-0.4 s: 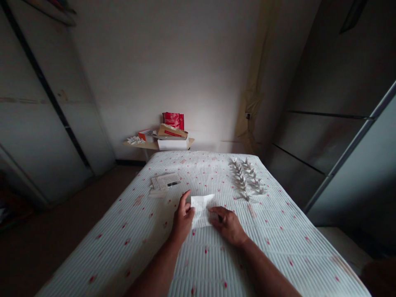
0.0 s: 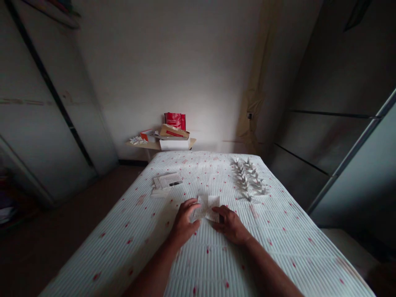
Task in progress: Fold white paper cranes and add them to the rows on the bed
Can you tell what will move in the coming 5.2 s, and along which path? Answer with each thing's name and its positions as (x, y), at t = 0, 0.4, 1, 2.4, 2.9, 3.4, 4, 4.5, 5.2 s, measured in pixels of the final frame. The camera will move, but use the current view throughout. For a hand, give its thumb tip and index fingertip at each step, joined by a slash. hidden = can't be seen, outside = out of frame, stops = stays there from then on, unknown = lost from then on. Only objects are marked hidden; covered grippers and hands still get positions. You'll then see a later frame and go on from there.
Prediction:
left hand: (195, 220)/(200, 206) (199, 218)/(208, 214) (201, 213)/(203, 209) (198, 211)/(201, 202) (199, 210)/(203, 203) (199, 210)/(202, 208) (202, 212)/(202, 209) (202, 212)/(202, 209) (205, 213)/(202, 204)
right hand: (216, 226)/(211, 210) (220, 221)/(214, 210) (217, 214)/(214, 213) (218, 206)/(218, 206) (218, 206)/(219, 206) (221, 205)/(219, 203) (212, 214)/(212, 213) (228, 213)/(224, 212) (217, 213)/(212, 214)

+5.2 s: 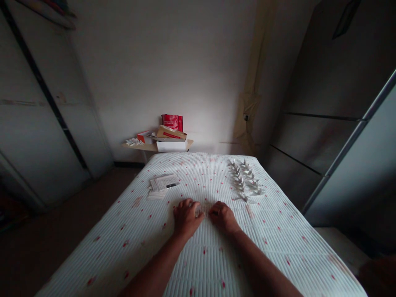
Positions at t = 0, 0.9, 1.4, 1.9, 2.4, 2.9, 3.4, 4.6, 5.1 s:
left hand: (201, 214)/(199, 206) (193, 216)/(195, 203) (185, 213)/(193, 202) (199, 215)/(200, 206) (193, 216)/(197, 204) (193, 216)/(196, 201) (193, 215)/(198, 214) (187, 211)/(195, 206) (198, 210)/(188, 191)
right hand: (213, 214)/(208, 215) (214, 214)/(209, 215) (214, 214)/(209, 215) (210, 215)/(210, 213) (225, 212)/(219, 210) (218, 213)/(214, 202) (216, 217)/(213, 216) (215, 210)/(213, 213) (215, 206)/(213, 210)

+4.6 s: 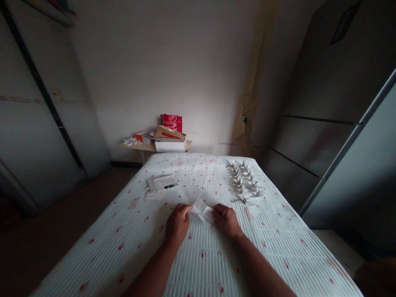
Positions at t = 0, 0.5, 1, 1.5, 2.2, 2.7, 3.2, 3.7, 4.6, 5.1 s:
white printed paper square: (203, 211) (200, 210) (202, 210) (201, 214) (200, 217) (201, 214) (202, 219) (206, 207) (203, 220) (203, 218)
left hand: (185, 213)/(194, 207) (197, 211)/(186, 193) (193, 209)/(187, 194) (196, 208)/(198, 203) (195, 209)/(195, 202) (197, 218)/(199, 201) (197, 217)/(197, 202) (196, 212)/(197, 211) (196, 211)/(196, 215) (196, 209)/(199, 217)
right hand: (214, 212)/(212, 215) (214, 208)/(212, 212) (213, 208)/(213, 212) (212, 210)/(212, 206) (210, 216)/(211, 212) (211, 214)/(213, 201) (208, 217)/(208, 210) (215, 208)/(216, 209) (214, 208)/(211, 210) (210, 213)/(213, 216)

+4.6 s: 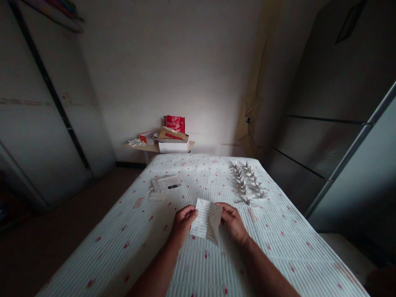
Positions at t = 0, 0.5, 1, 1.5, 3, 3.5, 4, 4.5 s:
white printed paper square: (207, 220) (206, 219) (211, 204) (207, 206) (207, 209) (204, 211) (206, 216) (207, 215)
left hand: (199, 211)/(199, 216) (200, 209)/(202, 217) (203, 216)/(202, 207) (198, 211)/(199, 210) (198, 214)/(200, 218) (197, 215)/(199, 217) (200, 219)/(204, 220) (203, 219)/(204, 223)
right hand: (218, 209)/(214, 211) (213, 213)/(217, 217) (218, 207)/(219, 210) (218, 210)/(219, 204) (215, 213)/(217, 219) (215, 223)/(207, 220) (213, 224)/(206, 218) (213, 219)/(212, 220)

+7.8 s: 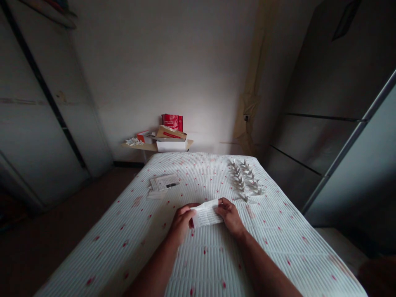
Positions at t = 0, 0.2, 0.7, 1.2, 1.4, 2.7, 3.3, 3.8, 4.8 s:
white printed paper square: (206, 213) (204, 210) (202, 208) (206, 204) (205, 204) (206, 210) (207, 213) stops
left hand: (196, 211)/(200, 208) (193, 210)/(195, 210) (192, 209)/(196, 207) (200, 219)/(195, 191) (201, 215)/(203, 209) (201, 216)/(199, 203) (202, 218)/(199, 222) (202, 216)/(201, 222) (200, 215)/(198, 224)
right hand: (214, 209)/(217, 208) (218, 204)/(218, 201) (213, 216)/(215, 212) (215, 210)/(218, 213) (214, 211)/(217, 214) (210, 219)/(211, 201) (208, 219)/(209, 218) (208, 215)/(208, 220) (207, 219)/(208, 219)

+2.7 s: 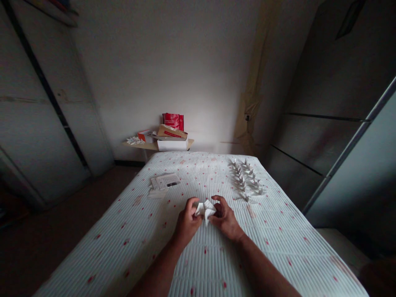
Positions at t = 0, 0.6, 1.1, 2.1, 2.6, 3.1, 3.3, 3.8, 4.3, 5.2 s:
left hand: (201, 215)/(199, 202) (202, 217)/(199, 221) (203, 215)/(201, 221) (200, 215)/(199, 223) (199, 212)/(198, 220) (200, 214)/(200, 223) (200, 217)/(200, 225) (199, 210)/(200, 216) (197, 208)/(198, 213) (203, 216)/(204, 221)
right hand: (210, 218)/(212, 201) (209, 218)/(210, 218) (208, 215)/(208, 220) (208, 219)/(209, 219) (208, 217)/(207, 208) (208, 213)/(204, 212) (207, 213)/(206, 213) (212, 210)/(212, 199) (215, 214)/(215, 210) (208, 215)/(210, 216)

